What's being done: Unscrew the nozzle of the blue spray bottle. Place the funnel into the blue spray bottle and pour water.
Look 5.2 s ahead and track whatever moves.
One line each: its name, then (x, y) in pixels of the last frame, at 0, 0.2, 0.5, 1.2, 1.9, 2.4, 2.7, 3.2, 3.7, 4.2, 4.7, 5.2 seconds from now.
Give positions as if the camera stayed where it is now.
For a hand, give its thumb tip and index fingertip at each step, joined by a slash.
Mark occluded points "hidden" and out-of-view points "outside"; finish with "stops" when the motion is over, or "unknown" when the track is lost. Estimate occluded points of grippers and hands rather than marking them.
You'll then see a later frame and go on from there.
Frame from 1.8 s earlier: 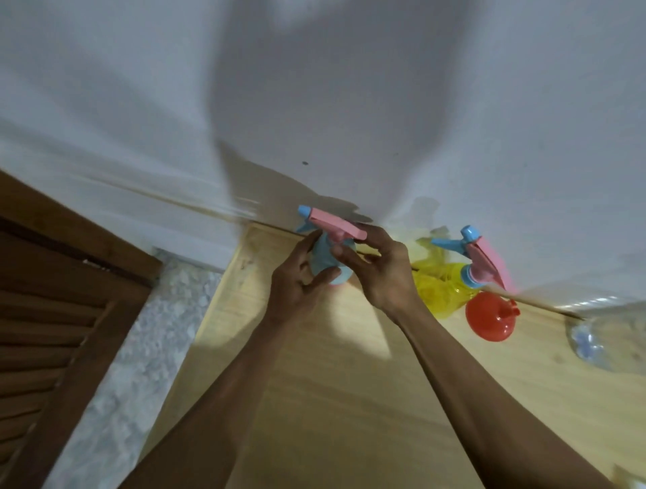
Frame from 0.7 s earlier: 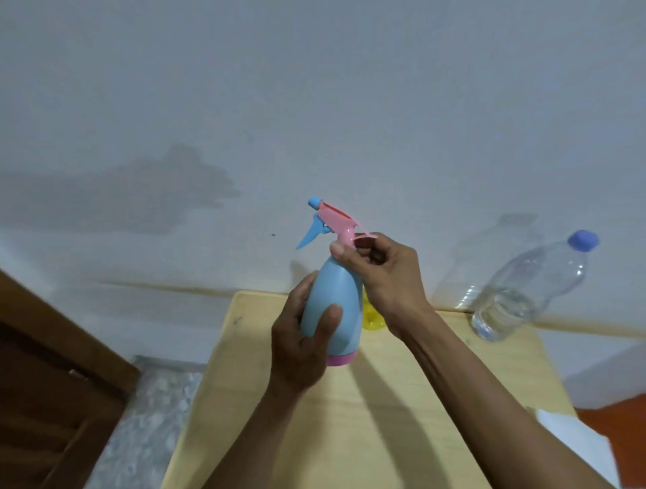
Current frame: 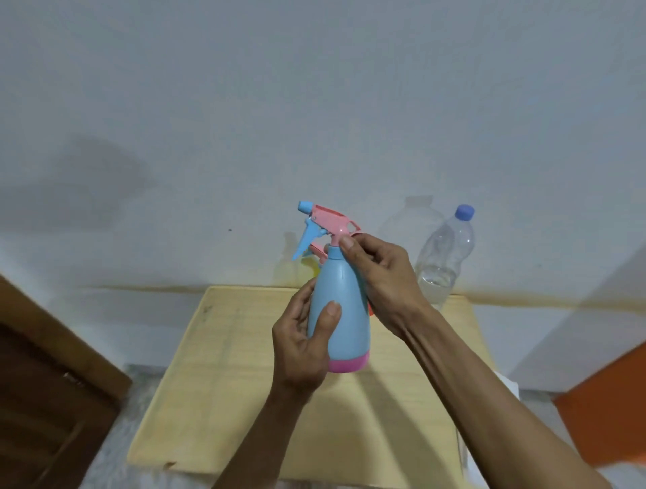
blue spray bottle body with pink base: (341, 313) (339, 331) (332, 338) (281, 304) (264, 312) (252, 325) (249, 339) (282, 356) (292, 365) (293, 366) stops
pink and blue trigger spray nozzle: (330, 222) (329, 236) (327, 238) (282, 210) (249, 226) (288, 180) (344, 217) (335, 316) (326, 331) stops
left hand: (336, 303)/(323, 279) (334, 325)/(317, 295) (320, 328)/(305, 297) (272, 296)/(257, 265) (276, 314)/(250, 278) (259, 333)/(238, 296) (253, 349)/(235, 310) (287, 366)/(275, 333) (302, 371)/(287, 343) stops
right hand: (340, 236)/(335, 256) (331, 260)/(338, 259) (323, 266)/(326, 262) (275, 237)/(283, 234) (243, 256)/(261, 249) (280, 206)/(282, 213) (334, 237)/(344, 242) (336, 329)/(341, 333) (328, 337)/(335, 346) (332, 332)/(345, 338) (346, 298)/(370, 295) (347, 297)/(372, 292)

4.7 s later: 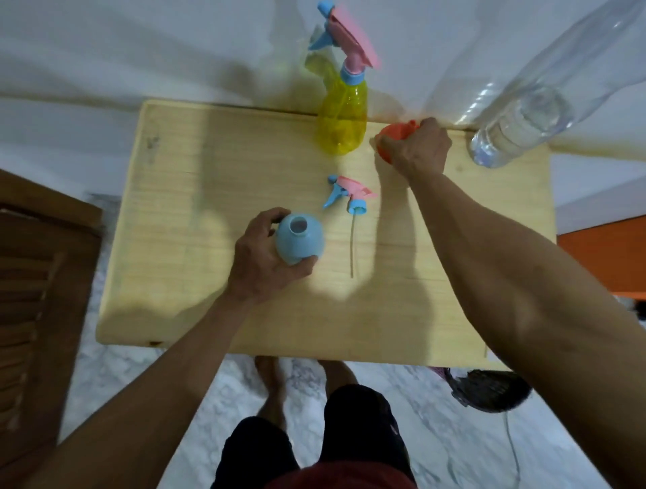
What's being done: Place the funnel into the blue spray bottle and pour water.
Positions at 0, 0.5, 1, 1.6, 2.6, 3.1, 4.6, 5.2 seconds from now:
red plastic funnel: (395, 139) (395, 139) (409, 145) (309, 186) (297, 217) stops
large clear plastic water bottle: (557, 89) (557, 89) (557, 89) (557, 89) (557, 89) (557, 89) (588, 70) (540, 200)
left hand: (314, 256)/(288, 215) (313, 258)/(287, 217) (318, 266)/(294, 218) (316, 266)/(291, 216) (312, 265)/(292, 222) (281, 287)/(258, 256) outside/(611, 2) outside/(590, 83)
right hand: (378, 137)/(413, 132) (380, 136)/(418, 128) (387, 161)/(426, 100) (302, 200)/(334, 154) (295, 261)/(327, 198) (365, 265)/(383, 231) outside outside

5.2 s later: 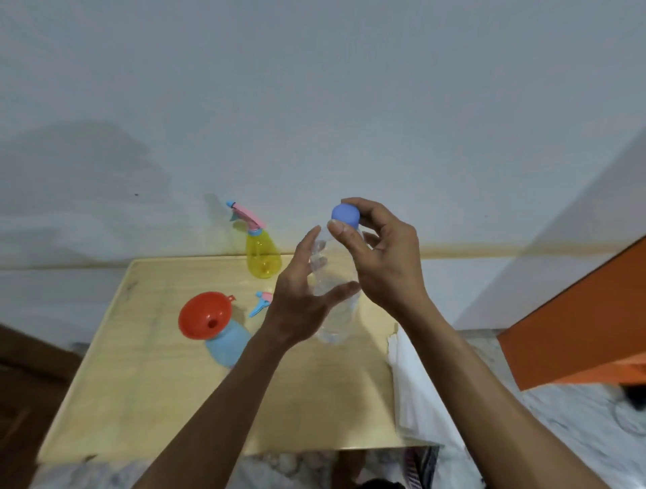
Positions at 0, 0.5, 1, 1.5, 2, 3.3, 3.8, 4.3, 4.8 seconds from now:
large clear plastic water bottle: (336, 282) (312, 360) (318, 360) (320, 361) (320, 360) (323, 348) (325, 345) (319, 329) (323, 269)
small blue bottle cap: (345, 215) (313, 306) (318, 307) (320, 310) (322, 312) (367, 359) stops
left hand: (359, 283)/(317, 226) (336, 366)/(295, 302) (340, 365)/(296, 304) (342, 366)/(295, 306) (343, 368)/(296, 307) (340, 368)/(299, 309) (296, 367)/(247, 312) (224, 325)/(170, 299) (227, 330)/(182, 304)
right hand: (334, 220)/(341, 204) (302, 311)/(308, 293) (303, 314)/(312, 298) (308, 322)/(312, 284) (307, 328)/(313, 289) (366, 362)/(366, 346) (294, 393)/(356, 309) (283, 335)/(340, 286) (292, 278)/(357, 214)

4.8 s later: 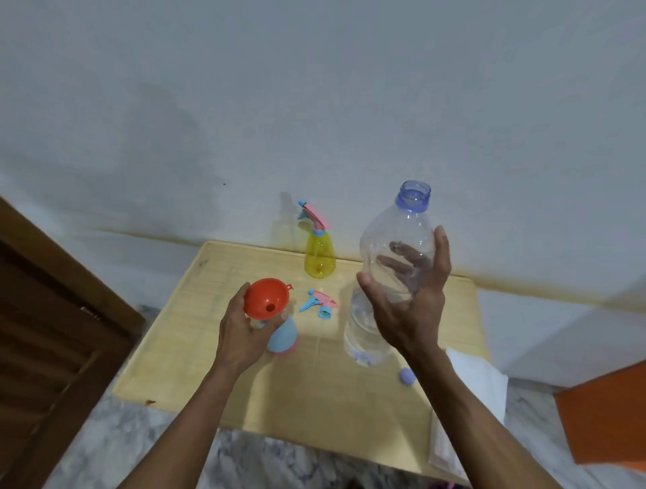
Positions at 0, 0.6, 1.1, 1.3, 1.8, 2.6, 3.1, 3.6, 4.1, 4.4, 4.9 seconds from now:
large clear plastic water bottle: (389, 274) (347, 301) (361, 324) (365, 325) (371, 327) (373, 326) (374, 328) (366, 335) (370, 319) (386, 332) (393, 334)
right hand: (360, 277)/(434, 227) (315, 287)/(317, 222) (328, 313)/(300, 260) (332, 317)/(301, 265) (336, 324)/(297, 277) (339, 322)/(298, 279) (340, 325)/(297, 282) (333, 331)/(299, 276) (350, 307)/(394, 258) (367, 323)/(422, 283) (366, 329)/(430, 291)

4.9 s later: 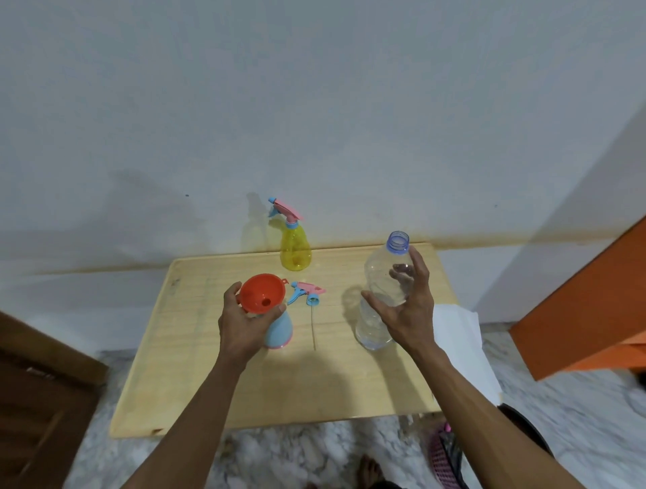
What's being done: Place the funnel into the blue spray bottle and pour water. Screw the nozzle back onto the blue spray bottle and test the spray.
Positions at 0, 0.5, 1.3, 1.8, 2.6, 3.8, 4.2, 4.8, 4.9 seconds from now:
blue spray bottle body with pink base: (277, 328) (277, 328) (277, 328) (277, 328) (277, 328) (262, 313) (250, 292) (245, 290) (237, 285)
pink and blue trigger spray nozzle: (307, 289) (307, 289) (307, 289) (307, 289) (307, 289) (301, 268) (319, 188) (268, 70) (251, 87)
red plastic funnel: (262, 293) (261, 294) (330, 313) (337, 320) (333, 326) stops
left hand: (285, 306)/(245, 282) (283, 307)/(244, 283) (345, 305)/(314, 308) (351, 313)/(315, 315) (267, 359)/(247, 350) (277, 323)/(258, 296) (263, 301)/(246, 271) (254, 289)/(239, 253) (245, 281)/(235, 247)
right hand: (363, 295)/(410, 247) (361, 303)/(414, 257) (363, 301)/(415, 257) (363, 303)/(417, 257) (324, 328)/(325, 317) (297, 275)/(320, 269) (308, 206)/(325, 199) (253, 107)/(274, 80) (236, 123)/(254, 93)

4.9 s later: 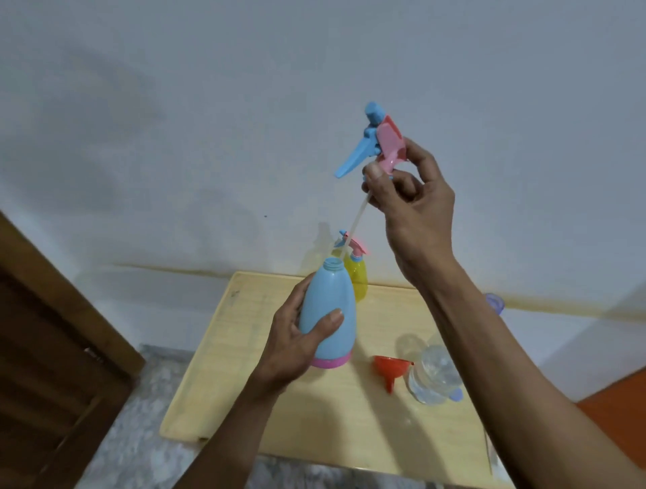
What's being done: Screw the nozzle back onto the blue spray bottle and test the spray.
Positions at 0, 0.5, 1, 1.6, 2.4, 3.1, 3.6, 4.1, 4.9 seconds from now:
blue spray bottle body with pink base: (330, 314) (305, 294) (298, 279) (297, 280) (301, 276) (304, 277) (304, 281) (305, 287) (318, 405)
pink and blue trigger spray nozzle: (385, 141) (305, 210) (287, 193) (305, 192) (312, 189) (302, 192) (301, 195) (304, 199) (339, 307)
left hand: (341, 312)/(329, 276) (299, 272)/(305, 256) (289, 255)/(296, 239) (286, 254)/(293, 237) (288, 248)/(299, 238) (292, 251)/(303, 237) (295, 258)/(300, 241) (293, 265)/(295, 245) (294, 368)/(315, 351)
right hand: (369, 170)/(387, 147) (300, 230)/(307, 204) (297, 226)/(323, 212) (298, 219)/(294, 225) (306, 218)/(292, 226) (303, 222)/(309, 200) (302, 220)/(301, 199) (298, 224)/(303, 205) (317, 301)/(304, 307)

